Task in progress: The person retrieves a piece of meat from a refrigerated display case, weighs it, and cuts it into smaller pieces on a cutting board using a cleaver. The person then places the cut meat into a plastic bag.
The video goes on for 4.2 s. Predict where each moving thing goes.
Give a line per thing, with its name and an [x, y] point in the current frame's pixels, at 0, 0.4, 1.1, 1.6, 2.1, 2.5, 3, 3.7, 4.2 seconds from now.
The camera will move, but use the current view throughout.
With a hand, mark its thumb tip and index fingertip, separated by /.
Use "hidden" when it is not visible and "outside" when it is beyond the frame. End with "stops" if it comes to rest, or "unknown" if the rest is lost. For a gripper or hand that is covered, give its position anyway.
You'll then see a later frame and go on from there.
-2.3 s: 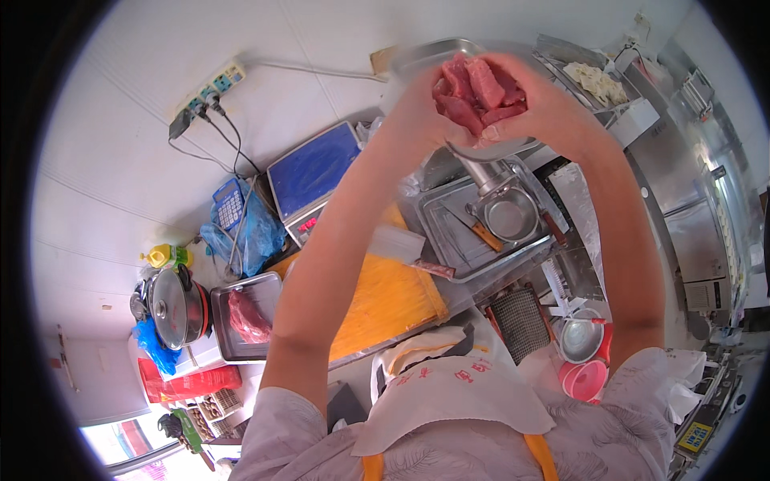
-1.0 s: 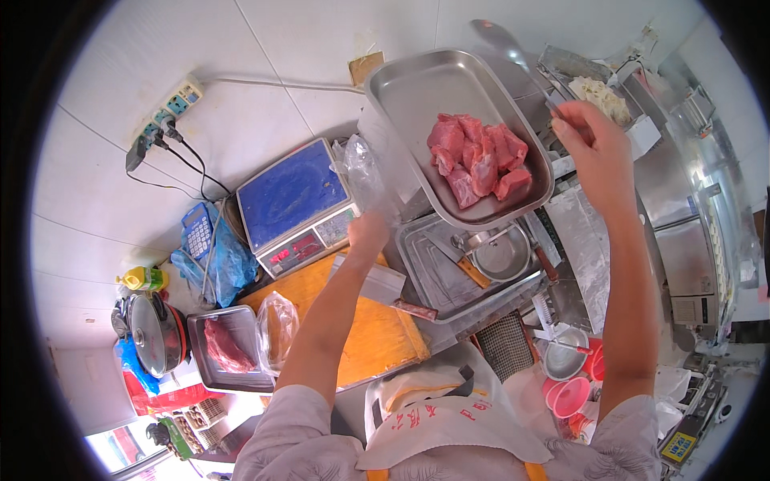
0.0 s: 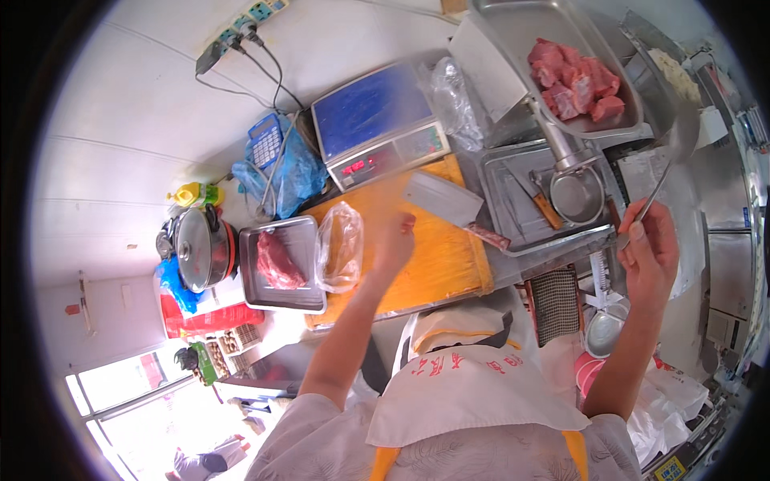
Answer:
long metal spoon: [668, 168] [606, 188] [643, 199] [664, 137] [584, 37] [569, 48] stops
clear plastic bag: [340, 247] [340, 247] [340, 247] [340, 247] [340, 247] [340, 247] [333, 261] [280, 327] [317, 300]
small scrap of raw meat: [408, 224] [391, 218] [359, 208] hidden hidden hidden hidden hidden hidden
left hand: [404, 222]/[408, 214] [365, 228]/[364, 216] [364, 210]/[359, 208] [563, 69]/[567, 63] [429, 204]/[424, 201] [360, 301]/[355, 300] [331, 280]/[336, 283] [286, 349]/[286, 345] [312, 327]/[309, 324]
right hand: [638, 223]/[637, 205] [585, 247]/[582, 233] [626, 255]/[620, 241] [671, 191]/[662, 178] [614, 44]/[607, 37] [658, 113]/[656, 102] [437, 243]/[437, 241] [363, 285]/[360, 280] [468, 233]/[461, 231]

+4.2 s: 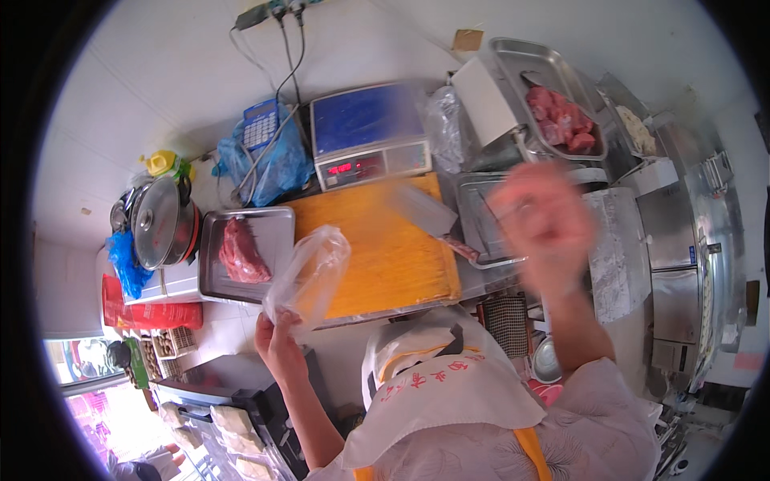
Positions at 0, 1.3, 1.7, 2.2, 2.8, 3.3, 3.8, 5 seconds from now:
clear plastic bag: [308, 277] [529, 252] [534, 236] [529, 225] [539, 187] [520, 187] [535, 196] [542, 192]
left hand: [286, 315]/[283, 311] [499, 238]/[497, 244] [509, 238]/[513, 247] [511, 205]/[510, 210] [526, 178]/[516, 176] [498, 165]/[489, 170] [535, 165]/[531, 166] [533, 166]/[532, 161]
right hand: [496, 202]/[500, 193] [546, 249]/[553, 241] [564, 234]/[559, 233] [549, 207]/[554, 218] [581, 169]/[575, 174] [562, 178]/[549, 167] [552, 193]/[549, 172] [539, 209]/[537, 208]

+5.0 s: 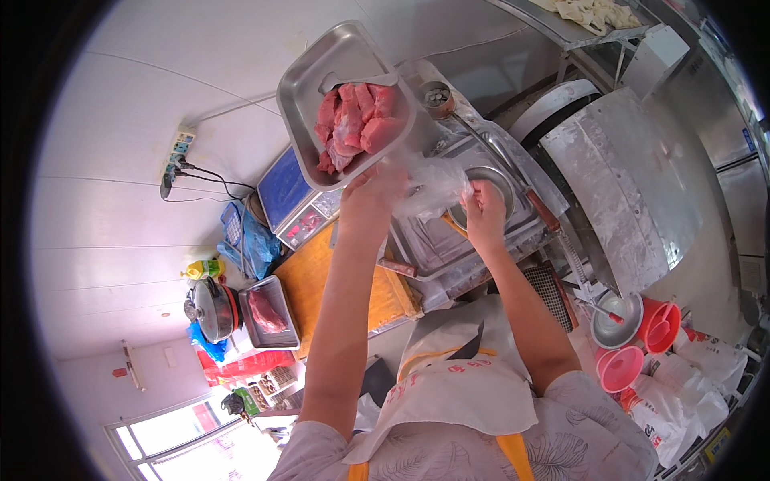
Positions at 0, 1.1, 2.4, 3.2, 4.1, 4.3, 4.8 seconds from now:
long metal spoon: [357, 81] [357, 81] [356, 119] [329, 115] [315, 116] [339, 131] [317, 149]
clear plastic bag: [430, 186] [430, 196] [446, 183] stops
left hand: [387, 173]/[386, 167] [404, 173]/[407, 165] [432, 159]/[437, 156] [431, 160]/[437, 157] stops
right hand: [463, 193]/[462, 192] [452, 77]/[444, 73] [395, 108]/[401, 104] [365, 82]/[371, 80] [354, 78]/[368, 82] [366, 104]/[370, 105] [350, 126]/[357, 126]

